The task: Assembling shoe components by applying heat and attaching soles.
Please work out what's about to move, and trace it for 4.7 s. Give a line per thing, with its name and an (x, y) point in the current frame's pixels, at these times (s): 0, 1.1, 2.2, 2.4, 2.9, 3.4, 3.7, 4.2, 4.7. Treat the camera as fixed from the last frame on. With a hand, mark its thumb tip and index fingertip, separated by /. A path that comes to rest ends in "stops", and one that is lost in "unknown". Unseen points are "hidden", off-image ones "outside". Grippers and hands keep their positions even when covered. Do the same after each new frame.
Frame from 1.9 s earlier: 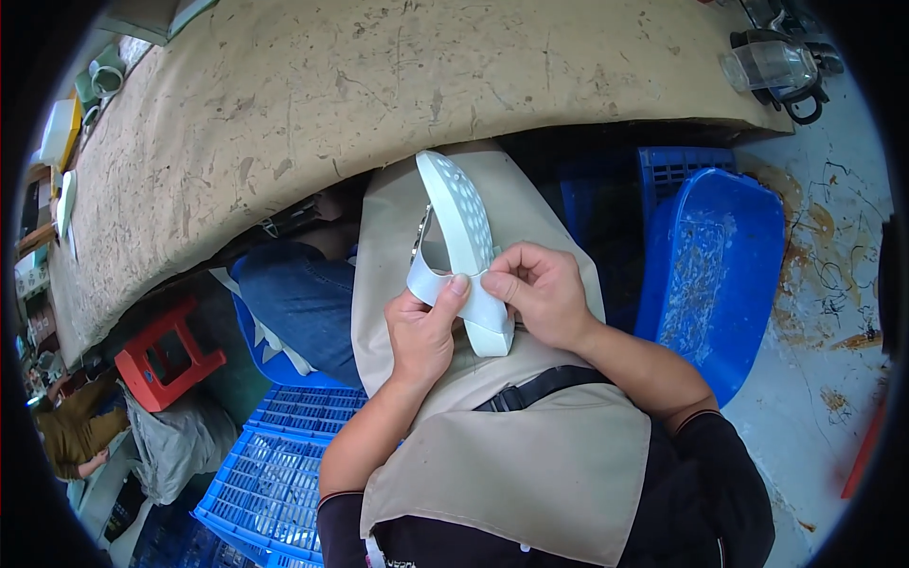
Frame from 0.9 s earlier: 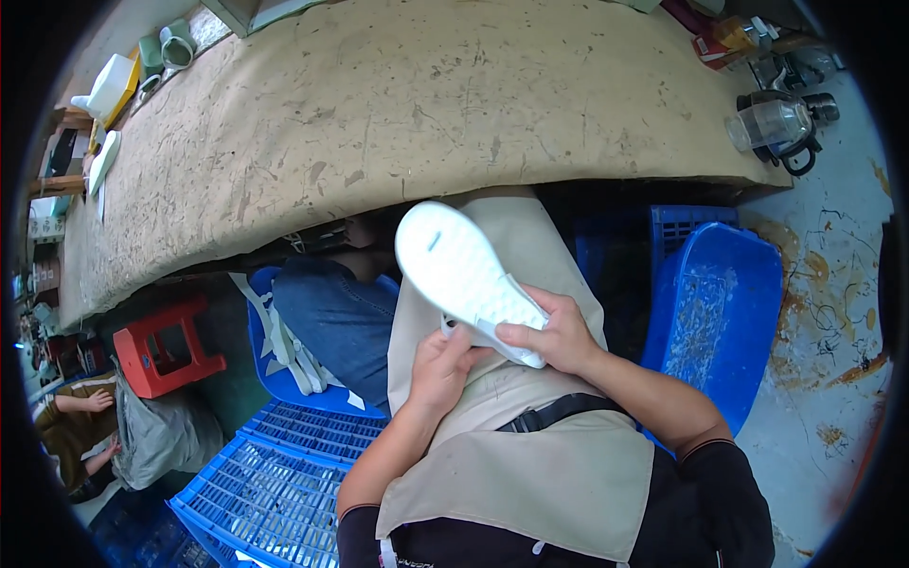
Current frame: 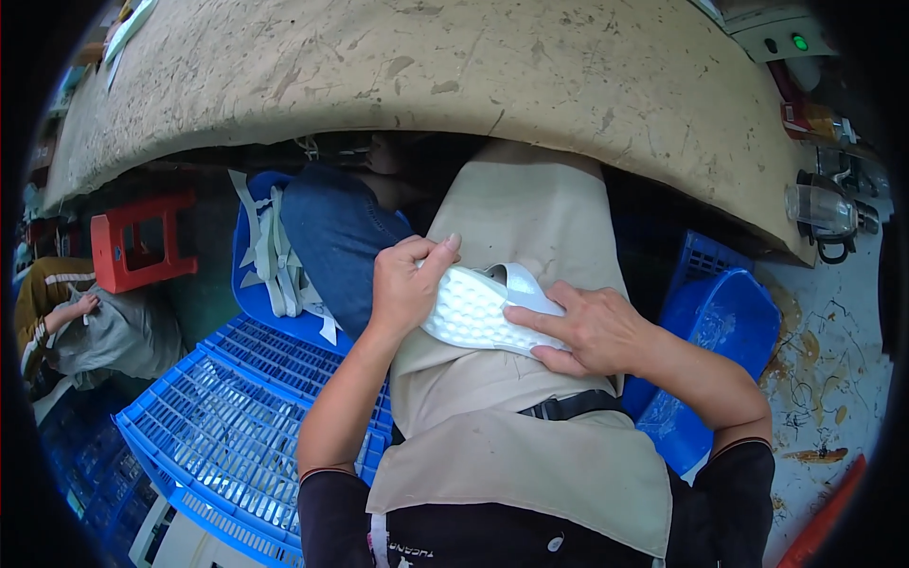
white thong sandal with metal rings: (486, 310) (491, 301) (477, 299) (473, 302) (486, 306) (477, 318) (497, 279) (468, 102) (160, 414)
left hand: (450, 244)/(449, 259) (529, 310)/(537, 299) (524, 337)/(545, 292) (509, 333)/(501, 247) (510, 332)/(493, 263) (516, 347)/(506, 294) (549, 332)/(553, 284) (478, 104)/(512, 94) (190, 450)/(148, 378)
right hand: (549, 345)/(516, 315) (529, 341)/(535, 253) (539, 325)/(532, 290) (536, 298)/(529, 281) (536, 338)/(526, 307) (536, 351)/(530, 334) (567, 342)/(544, 307) (526, 213)/(530, 161) (401, 323)/(362, 273)

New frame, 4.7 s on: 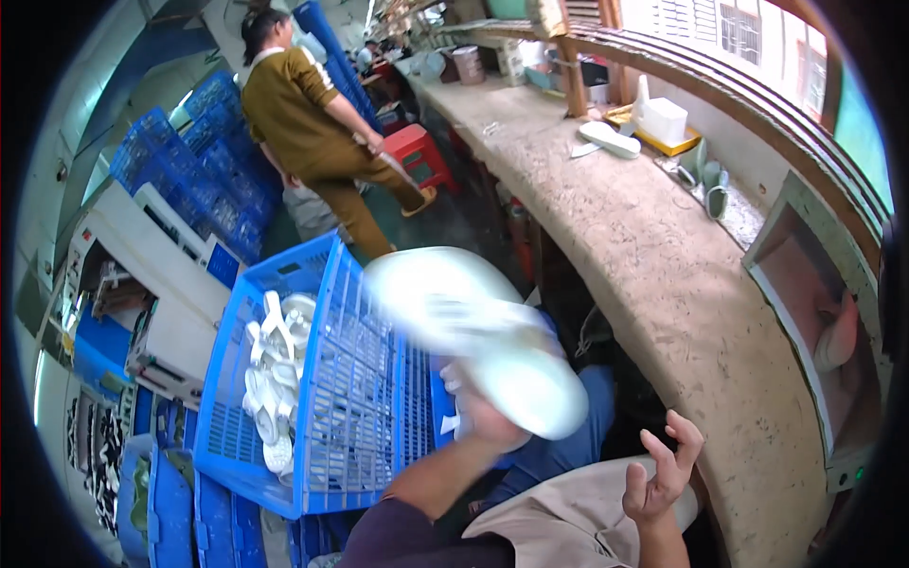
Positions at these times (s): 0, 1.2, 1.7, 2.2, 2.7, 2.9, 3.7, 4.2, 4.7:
white thong sandal with metal rings: hidden hidden (773, 434) (664, 469) (645, 503) (640, 500) (656, 466) (651, 533) (643, 517)
left hand: (448, 366)/(505, 328) (726, 373)/(727, 365) (714, 474)/(729, 429) (651, 434)/(659, 428) (645, 490)/(662, 470) (635, 490)/(656, 470) (667, 432)/(679, 421) (645, 537)/(677, 480) (635, 504)/(647, 483)
right hand: (640, 460)/(649, 435) (816, 224)/(801, 224) (781, 449)/(778, 428) (612, 548)/(626, 538) (636, 514)/(649, 513) (632, 516)/(642, 516) (699, 531)/(679, 529) (668, 550)/(663, 543) (651, 537)/(647, 530)

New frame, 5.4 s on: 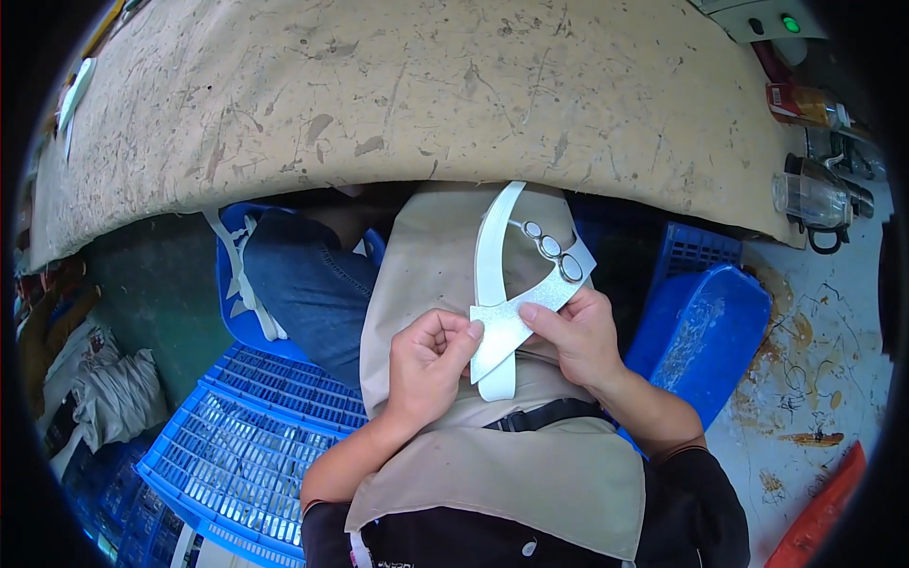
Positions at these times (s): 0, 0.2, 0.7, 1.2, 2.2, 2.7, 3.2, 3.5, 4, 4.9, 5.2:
white thong sandal with metal rings: (508, 291) (506, 291) (503, 292) (502, 288) (467, 300) (514, 292) (515, 294) (518, 294) (521, 293) (505, 291) (505, 285)
left hand: (475, 329)/(474, 332) (473, 327)/(472, 332) (480, 357)/(475, 371) (477, 347)/(470, 350) (436, 328)/(432, 310) (472, 320)/(476, 312) (492, 320)/(499, 310) (501, 317)/(503, 313) (510, 316)/(508, 315) (499, 338)/(496, 329) (499, 334)/(495, 325)
right hand: (526, 312)/(525, 297) (524, 311)/(521, 300) (526, 303)/(523, 292) (524, 300)/(522, 289) (570, 305)/(554, 291) (542, 335)/(538, 335) (533, 339)/(531, 341) (535, 334)/(533, 337) (541, 328)/(540, 333) (522, 364)/(525, 378) (522, 359)/(528, 362)

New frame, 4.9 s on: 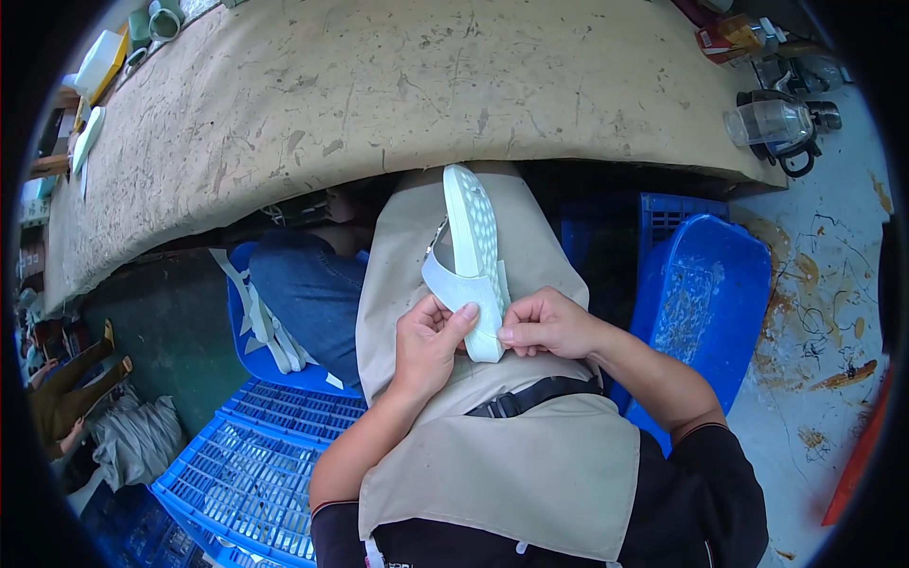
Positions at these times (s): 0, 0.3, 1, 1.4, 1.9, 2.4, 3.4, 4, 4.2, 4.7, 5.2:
white thong sandal with metal rings: (473, 264) (474, 261) (473, 260) (475, 266) (475, 262) (446, 253) (410, 331) stops
left hand: (473, 308)/(471, 303) (473, 305)/(471, 300) (466, 284)/(468, 284) (466, 292)/(470, 294) (457, 292)/(464, 293) (408, 299)/(412, 280) (361, 308)/(349, 295) (440, 325)/(441, 315) (441, 326)/(446, 318) (444, 318)/(446, 312) (451, 334)/(450, 317)
right hand: (501, 333)/(508, 348) (503, 331)/(511, 335) (493, 286)/(496, 286) (499, 289)/(504, 281) (501, 334)/(487, 296) (497, 319)/(484, 265) (478, 340)/(444, 306) (466, 349)/(441, 256) (467, 347)/(442, 265) (463, 347)/(436, 277) (463, 347)/(437, 284)

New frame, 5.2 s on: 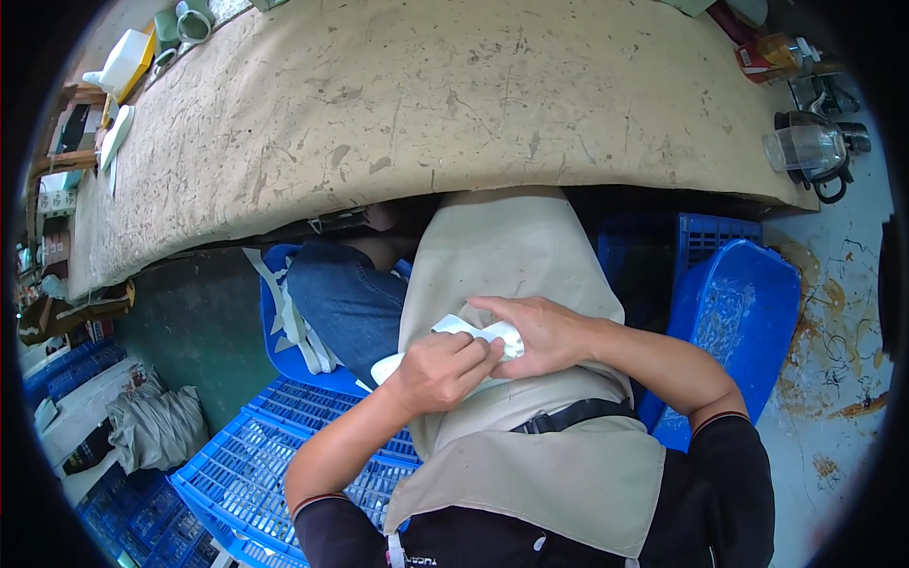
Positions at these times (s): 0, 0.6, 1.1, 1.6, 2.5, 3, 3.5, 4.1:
white thong sandal with metal rings: (454, 344) (467, 355) (482, 344) (472, 245) (427, 209) (382, 239) hidden hidden
left hand: (493, 354)/(494, 338) (486, 377)/(456, 322) (516, 354)/(481, 308) (531, 317)/(511, 254) (430, 230)/(472, 205) (453, 271)/(434, 225) (235, 474)/(236, 443) (383, 257)/(371, 251)
right hand: (503, 367)/(481, 304) (516, 368)/(507, 335) (534, 348)/(525, 332) (535, 298)/(510, 263) (484, 297)/(481, 258) (457, 307)/(445, 246) (392, 348)/(363, 328) outside

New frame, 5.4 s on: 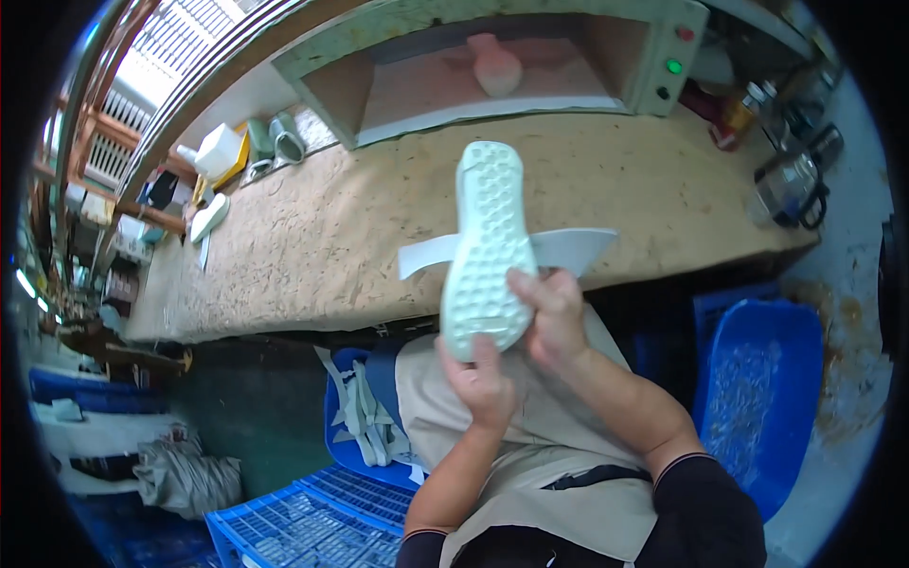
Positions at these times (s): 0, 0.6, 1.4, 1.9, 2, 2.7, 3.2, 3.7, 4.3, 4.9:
white thong sandal with metal rings: (490, 253) (469, 404) (468, 386) (470, 417) (501, 416) (556, 376) (553, 375) (547, 376) stops
left hand: (479, 342)/(457, 317) (451, 395)/(449, 386) (454, 380)/(446, 362) (373, 362)/(417, 362) (410, 357)/(456, 367) (551, 375)/(520, 333) (548, 387)/(530, 362) (526, 417)/(529, 416) (529, 403)/(529, 410) (532, 422)/(526, 435)
right hand: (511, 273)/(502, 266) (508, 419)/(505, 406) (487, 409)/(479, 402) (538, 314)/(520, 364) (544, 323)/(521, 380) (584, 368)/(568, 366) (583, 382)/(571, 378) (566, 390)/(559, 384) (558, 387)/(556, 384) (554, 383)/(552, 379)

